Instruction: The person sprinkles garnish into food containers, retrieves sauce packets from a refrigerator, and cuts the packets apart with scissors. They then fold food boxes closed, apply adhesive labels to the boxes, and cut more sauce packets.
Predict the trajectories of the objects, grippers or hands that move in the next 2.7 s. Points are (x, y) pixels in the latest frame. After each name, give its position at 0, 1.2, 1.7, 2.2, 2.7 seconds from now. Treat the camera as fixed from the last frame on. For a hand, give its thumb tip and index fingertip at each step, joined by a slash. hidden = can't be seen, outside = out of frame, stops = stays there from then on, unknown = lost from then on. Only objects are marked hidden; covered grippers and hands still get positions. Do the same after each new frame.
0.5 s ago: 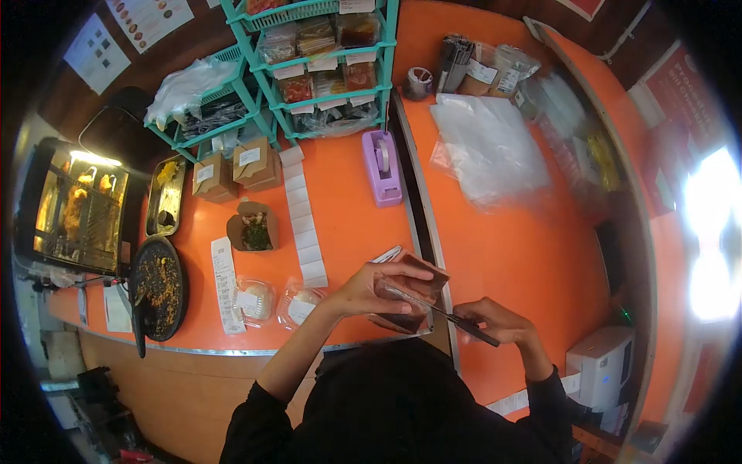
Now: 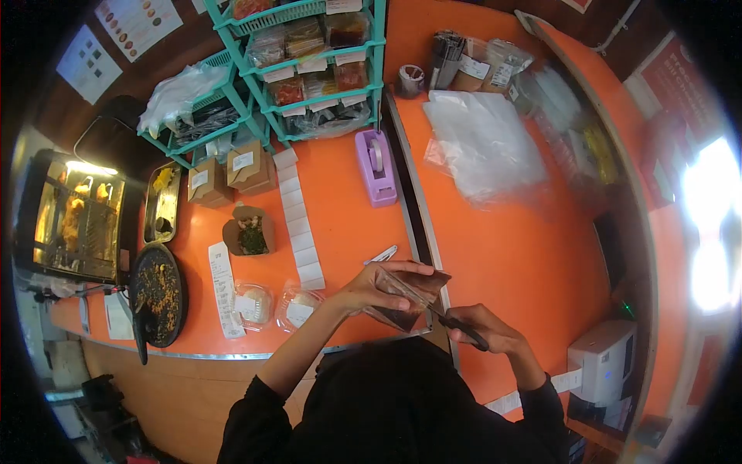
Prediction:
black-handled scissors: (452, 324) (461, 269) (486, 244) stops
strip of dark sauce packets: (400, 304) (355, 246) (347, 239) (347, 239) (340, 219)
single dark sauce packet: (427, 282) (351, 210) (335, 192) (306, 214) (225, 259)
left hand: (410, 310)/(431, 275) (362, 228)/(356, 201) (344, 192)/(343, 184) (308, 225)/(304, 212) (230, 265)/(223, 257)
right hand: (446, 336)/(451, 335) (455, 284)/(469, 287) (490, 266)/(501, 258) (387, 243)/(388, 229) (336, 217)/(334, 202)

